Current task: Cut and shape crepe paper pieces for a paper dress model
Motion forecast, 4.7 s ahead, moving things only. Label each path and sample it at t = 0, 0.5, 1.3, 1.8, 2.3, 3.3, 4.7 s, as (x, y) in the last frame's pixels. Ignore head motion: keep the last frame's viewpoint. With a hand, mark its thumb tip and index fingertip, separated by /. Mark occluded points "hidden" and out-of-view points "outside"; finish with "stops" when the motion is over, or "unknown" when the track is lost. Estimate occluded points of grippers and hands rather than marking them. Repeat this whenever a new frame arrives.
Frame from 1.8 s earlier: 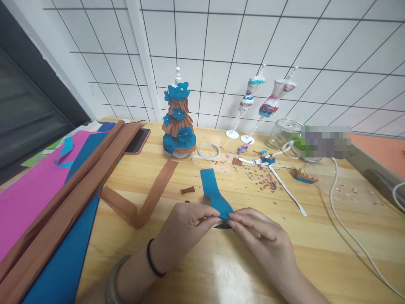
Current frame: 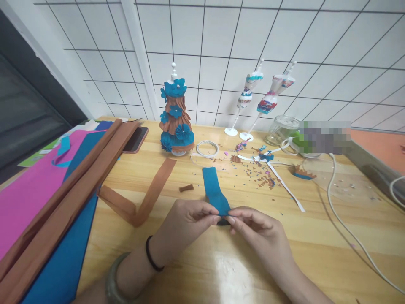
blue crepe paper strip: (215, 193) (215, 193) (215, 193) (216, 196) (213, 205) (217, 198) (219, 196)
left hand: (216, 219)/(221, 221) (219, 219)/(217, 219) (220, 218)/(217, 219) (223, 225)/(220, 200) (221, 223)/(220, 200) (216, 219)/(218, 196) (217, 218)/(220, 221)

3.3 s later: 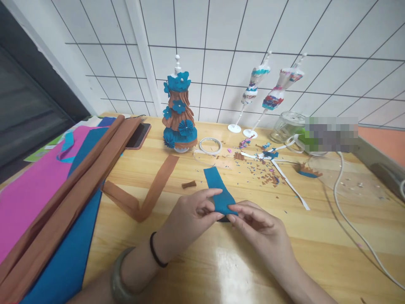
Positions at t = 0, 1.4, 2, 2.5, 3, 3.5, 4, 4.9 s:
left hand: (219, 215)/(221, 193) (220, 215)/(223, 217) (221, 214)/(226, 217) (222, 215)/(223, 215) (224, 216)/(222, 214) (225, 216)/(223, 216) (224, 214)/(222, 210) (222, 216)/(224, 193)

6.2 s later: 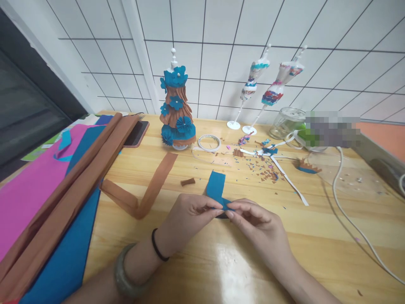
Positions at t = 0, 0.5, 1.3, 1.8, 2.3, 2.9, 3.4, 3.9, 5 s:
left hand: (221, 212)/(225, 212) (222, 212)/(225, 212) (223, 212)/(221, 211) (222, 212)/(220, 205) (222, 214)/(222, 202) (220, 214)/(223, 202) (218, 211)/(224, 208) (217, 210)/(222, 211) (222, 211)/(218, 211)

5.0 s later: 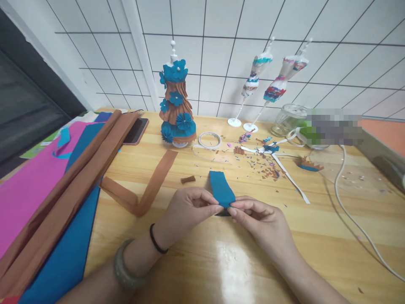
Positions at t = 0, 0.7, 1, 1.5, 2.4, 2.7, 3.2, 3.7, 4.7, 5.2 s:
left hand: (222, 209)/(218, 209) (223, 212)/(222, 187) (219, 211)/(221, 189) (218, 210)/(222, 190) (219, 208)/(223, 211) (218, 207)/(220, 210) (218, 208)/(222, 208) (221, 208)/(218, 209) (219, 211)/(221, 188) (218, 211)/(223, 189)

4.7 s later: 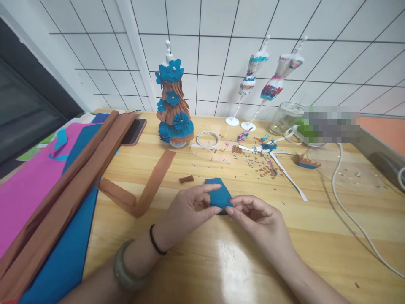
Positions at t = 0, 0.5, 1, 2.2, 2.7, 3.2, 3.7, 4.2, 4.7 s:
blue crepe paper strip: (220, 194) (221, 194) (221, 192) (218, 191) (221, 189) (223, 185) (222, 191) (218, 191) (219, 189)
left hand: (217, 210)/(219, 187) (216, 211)/(221, 188) (218, 209)/(223, 204) (218, 208)/(220, 211) (217, 206)/(218, 206) (220, 208)/(218, 206) (218, 207)/(217, 197) (217, 210)/(221, 192) (215, 210)/(220, 194)

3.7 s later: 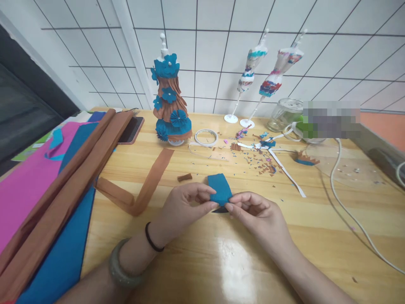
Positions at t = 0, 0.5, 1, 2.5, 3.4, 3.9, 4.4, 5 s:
left hand: (215, 205)/(215, 195) (215, 208)/(219, 190) (213, 208)/(218, 192) (214, 204)/(217, 205) (214, 204)/(218, 207) (212, 198)/(214, 201) (212, 198)/(217, 202) (215, 202)/(219, 205)
right hand: (227, 206)/(230, 204) (226, 209)/(226, 198) (225, 210)/(225, 200) (230, 207)/(222, 204) (227, 208)/(224, 201) (257, 178)/(255, 167) (233, 204)/(234, 181) (227, 206)/(223, 203)

